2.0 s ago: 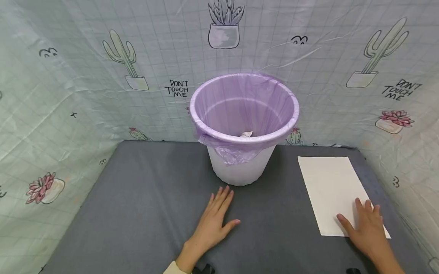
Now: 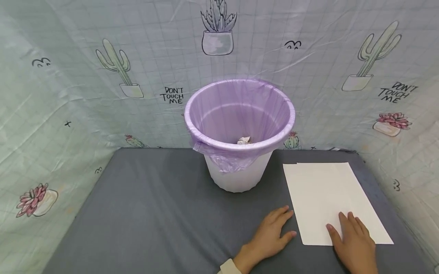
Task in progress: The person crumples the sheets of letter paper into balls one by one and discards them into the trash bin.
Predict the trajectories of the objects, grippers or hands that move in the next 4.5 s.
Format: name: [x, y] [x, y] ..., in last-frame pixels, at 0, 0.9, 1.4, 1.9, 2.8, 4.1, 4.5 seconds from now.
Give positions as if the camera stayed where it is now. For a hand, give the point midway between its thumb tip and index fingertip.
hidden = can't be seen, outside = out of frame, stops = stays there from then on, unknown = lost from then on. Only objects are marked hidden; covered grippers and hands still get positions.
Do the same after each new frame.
letter paper sheet with ornate beige face: [320, 202] [316, 202] [319, 204] [317, 205] [316, 204] [313, 200] [293, 192]
left hand: [294, 223] [298, 231] [302, 235] [302, 235] [305, 241] [293, 223] [262, 212]
right hand: [337, 221] [340, 221] [346, 221] [353, 221] [364, 225] [374, 225] [343, 213]

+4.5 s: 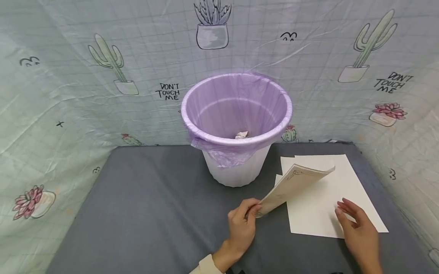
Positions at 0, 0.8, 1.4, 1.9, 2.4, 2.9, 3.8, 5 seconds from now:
letter paper sheet with ornate beige face: [292, 185] [274, 202] [256, 203] [245, 214] [235, 225] [231, 215] [251, 209] [248, 230]
left hand: [261, 206] [222, 212] [215, 200] [219, 211] [223, 218] [236, 222] [223, 190] [227, 196]
right hand: [341, 204] [325, 191] [289, 195] [280, 196] [259, 203] [247, 211] [272, 190] [262, 209]

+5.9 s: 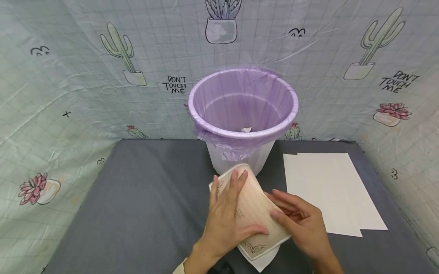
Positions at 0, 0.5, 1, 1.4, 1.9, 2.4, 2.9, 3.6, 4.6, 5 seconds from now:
letter paper sheet with ornate beige face: [253, 212] [259, 208] [256, 211] [244, 211] [239, 214] [243, 212] [255, 217] [256, 212] [244, 196] [250, 200]
left hand: [254, 203] [247, 198] [244, 196] [232, 191] [232, 192] [232, 192] [239, 202] [244, 198] [232, 180] [240, 186]
right hand: [273, 204] [274, 197] [271, 202] [253, 205] [247, 208] [253, 206] [262, 201] [260, 203] [250, 185] [256, 186]

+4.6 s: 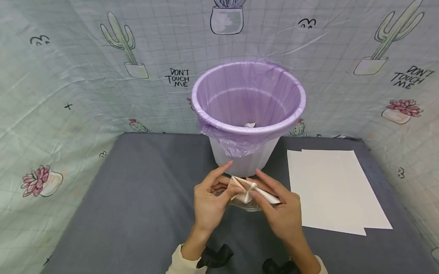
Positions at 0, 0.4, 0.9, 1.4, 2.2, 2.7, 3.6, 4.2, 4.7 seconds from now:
letter paper sheet with ornate beige face: [248, 193] [254, 198] [256, 203] [261, 197] [254, 206] [240, 195] [246, 192] [234, 188] [244, 194]
left hand: [236, 177] [244, 183] [248, 192] [256, 198] [243, 191] [232, 187] [237, 190] [227, 187] [230, 191]
right hand: [255, 183] [261, 184] [253, 197] [266, 190] [257, 205] [245, 197] [252, 190] [242, 187] [245, 193]

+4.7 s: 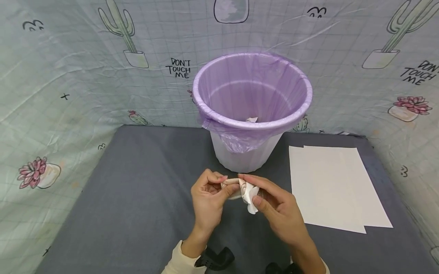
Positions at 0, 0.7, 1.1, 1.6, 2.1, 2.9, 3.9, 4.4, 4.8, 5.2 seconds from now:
letter paper sheet with ornate beige face: [246, 191] [251, 189] [248, 189] [247, 196] [245, 192] [252, 215] [247, 193] [254, 196] [249, 197] [243, 193]
left hand: [232, 187] [245, 190] [241, 190] [240, 193] [240, 185] [248, 192] [244, 189] [241, 190] [244, 186] [238, 182]
right hand: [247, 191] [254, 188] [251, 190] [252, 195] [250, 185] [254, 212] [247, 198] [257, 193] [249, 194] [245, 191]

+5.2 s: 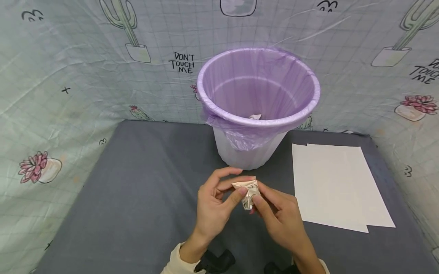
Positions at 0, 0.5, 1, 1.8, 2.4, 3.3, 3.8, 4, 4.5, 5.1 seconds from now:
letter paper sheet with ornate beige face: [248, 193] [251, 192] [256, 186] [256, 192] [259, 190] [257, 195] [259, 191] [262, 189] [263, 191] [260, 196]
left hand: [243, 181] [246, 185] [255, 180] [251, 187] [255, 190] [261, 196] [260, 194] [259, 191] [259, 196] [254, 204]
right hand: [250, 190] [249, 194] [256, 188] [260, 188] [264, 186] [258, 192] [258, 189] [258, 188] [253, 191] [261, 196]

